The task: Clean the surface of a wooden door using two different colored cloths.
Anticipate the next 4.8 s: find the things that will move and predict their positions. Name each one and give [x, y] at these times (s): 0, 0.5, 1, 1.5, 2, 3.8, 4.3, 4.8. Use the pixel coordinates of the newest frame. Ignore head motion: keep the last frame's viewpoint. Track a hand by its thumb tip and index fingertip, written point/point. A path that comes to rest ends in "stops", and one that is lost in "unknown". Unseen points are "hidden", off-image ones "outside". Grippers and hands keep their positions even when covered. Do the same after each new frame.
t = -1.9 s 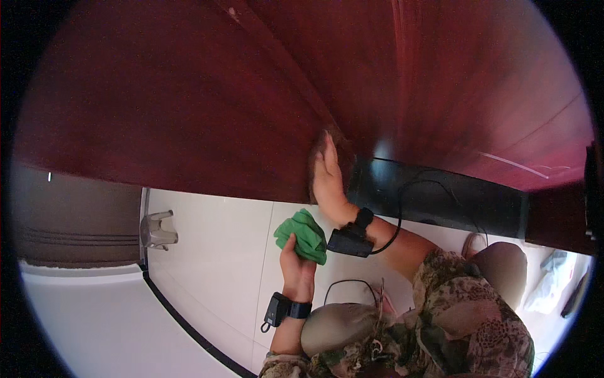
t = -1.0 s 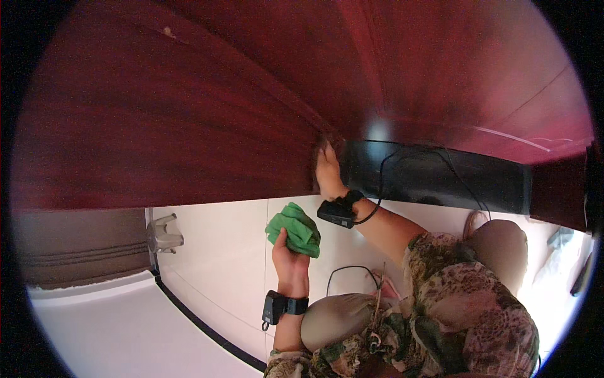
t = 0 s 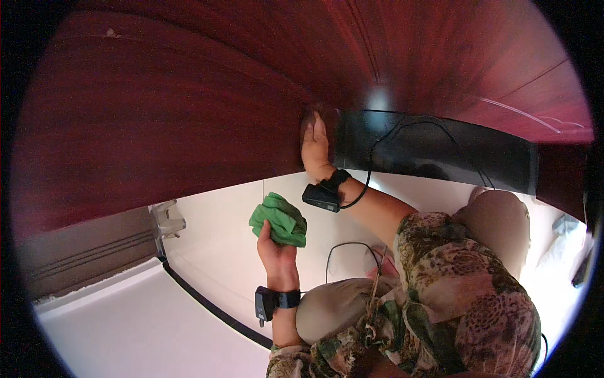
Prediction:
green cloth: [280, 219] [297, 213] [279, 221] [277, 224] [276, 227] [266, 234] [264, 228] [268, 221]
brown cloth: [313, 123] [346, 122] [280, 125] [306, 116] [316, 120] [314, 179] [307, 188] [241, 173]
left hand: [266, 218]/[272, 206] [285, 208]/[291, 196] [267, 219]/[272, 206] unknown
right hand: [312, 122]/[317, 110] [349, 112]/[349, 106] [285, 126]/[292, 104] [309, 118]/[316, 98] [313, 112]/[320, 104] [315, 158]/[314, 151] [301, 166]/[287, 162] [267, 185]/[245, 183]

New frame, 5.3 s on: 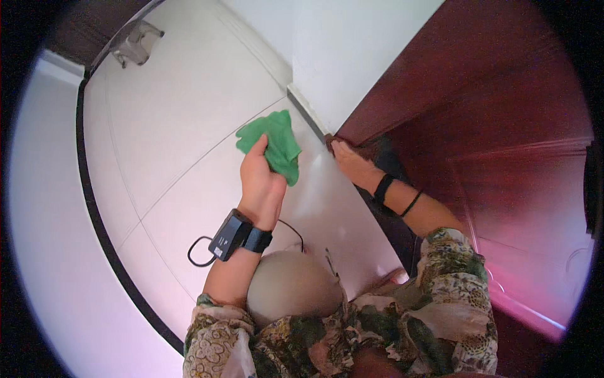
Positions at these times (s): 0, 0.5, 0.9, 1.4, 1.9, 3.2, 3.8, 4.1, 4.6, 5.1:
green cloth: [273, 143] [275, 145] [277, 146] [277, 149] [275, 146] [271, 147] [267, 149] [259, 149] [273, 148] outside
brown cloth: [338, 145] [366, 118] [424, 26] [389, 61] hidden [426, 43] [388, 93] [352, 116] [370, 109] [410, 134]
right hand: [349, 158]/[340, 145] [374, 140]/[362, 125] [415, 69]/[396, 32] [377, 87]/[373, 62] unknown

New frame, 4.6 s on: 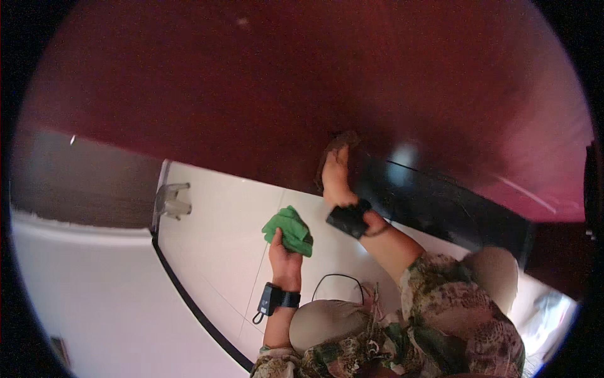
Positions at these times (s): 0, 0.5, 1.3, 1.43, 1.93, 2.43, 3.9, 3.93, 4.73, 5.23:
green cloth: [289, 231] [178, 180] [174, 161] [108, 150] [209, 162] [260, 130] [310, 150] [308, 149] [314, 166] [351, 175]
brown cloth: [335, 151] [359, 153] [345, 160] [345, 160] [346, 156] [347, 152] [373, 154] [370, 152] [373, 155] [390, 157]
left hand: [278, 226]/[284, 216] [168, 187]/[163, 164] [195, 169]/[153, 152] [152, 152]/[111, 109] [211, 185]/[231, 130] [272, 143]/[274, 104] [314, 160]/[324, 131] [316, 161]/[324, 133] [326, 184]/[328, 165] [348, 184]/[350, 168]
right hand: [333, 148]/[341, 140] [367, 148]/[358, 132] [353, 149]/[343, 136] [355, 149]/[345, 136] unknown

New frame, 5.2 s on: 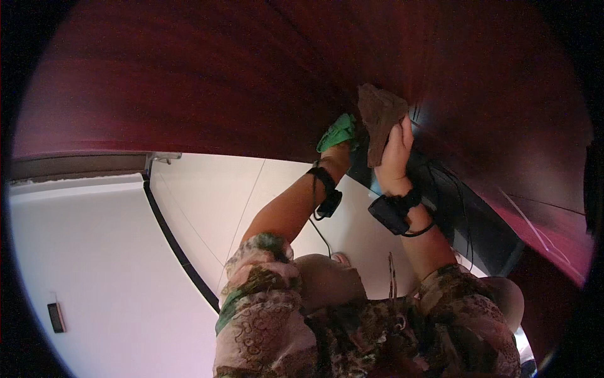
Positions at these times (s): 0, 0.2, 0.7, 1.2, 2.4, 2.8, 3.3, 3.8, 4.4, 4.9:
green cloth: [338, 132] [315, 150] [296, 165] [130, 131] [292, 163] [119, 161] [138, 121] hidden [49, 81] [261, 117]
brown cloth: [380, 118] [359, 113] [365, 121] [353, 113] [339, 127] [329, 122] [314, 118] [307, 114] [329, 109] [341, 97]
left hand: [333, 142]/[337, 125] [331, 148]/[328, 137] [304, 170]/[316, 148] [169, 136]/[123, 137] [270, 150]/[282, 135] [120, 157]/[124, 116] [155, 142]/[139, 96] unknown
right hand: [380, 115]/[375, 96] [374, 116]/[369, 100] [377, 117]/[372, 100] [364, 106]/[357, 89] [349, 121]/[342, 104] [342, 117]/[336, 102] [324, 116]/[318, 99] [320, 107]/[314, 86] [343, 102]/[336, 80] [356, 91]/[347, 68]

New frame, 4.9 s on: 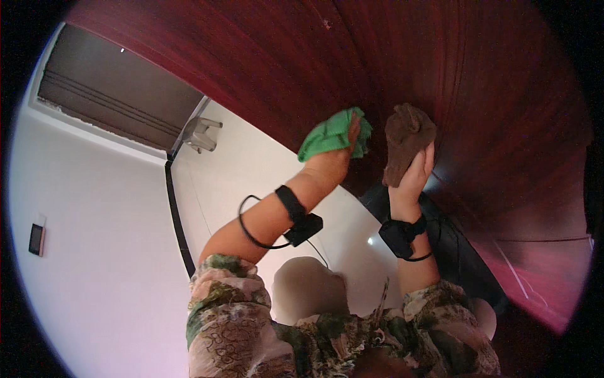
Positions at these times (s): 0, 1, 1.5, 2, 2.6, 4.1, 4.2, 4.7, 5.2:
green cloth: [335, 134] [315, 197] [352, 224] [367, 262] [230, 329] hidden hidden hidden hidden
brown cloth: [408, 140] [400, 140] [391, 175] [428, 180] outside hidden hidden hidden hidden
left hand: [346, 146]/[358, 122] [288, 192]/[304, 182] [347, 222]/[357, 219] [358, 262]/[371, 258] [219, 316]/[242, 304] unknown
right hand: [421, 138]/[419, 118] [415, 146]/[401, 124] [400, 180]/[391, 160] [433, 174]/[431, 151] unknown

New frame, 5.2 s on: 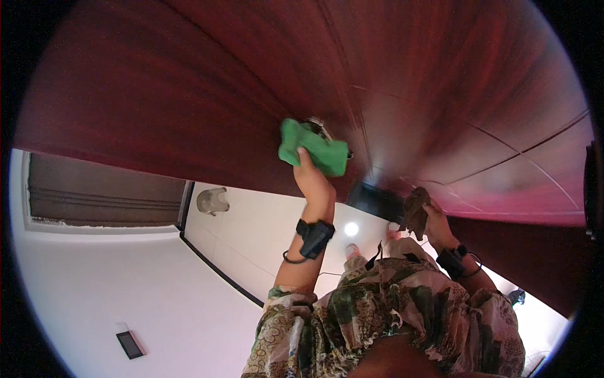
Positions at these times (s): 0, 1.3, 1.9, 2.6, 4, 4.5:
green cloth: [312, 148] [306, 156] [332, 152] [274, 258] [227, 255] [214, 232]
brown cloth: [415, 211] [409, 212] [415, 212] [350, 225] [258, 213] [261, 210]
left hand: [306, 144]/[311, 135] [322, 153]/[318, 147] [337, 152]/[339, 148] [263, 258]/[270, 248] [221, 254]/[222, 247] [205, 231]/[207, 221]
right hand: [424, 202]/[415, 193] [417, 197]/[407, 193] [416, 195]/[412, 198] [351, 210]/[345, 212] [254, 203]/[253, 202] [256, 196]/[249, 191]

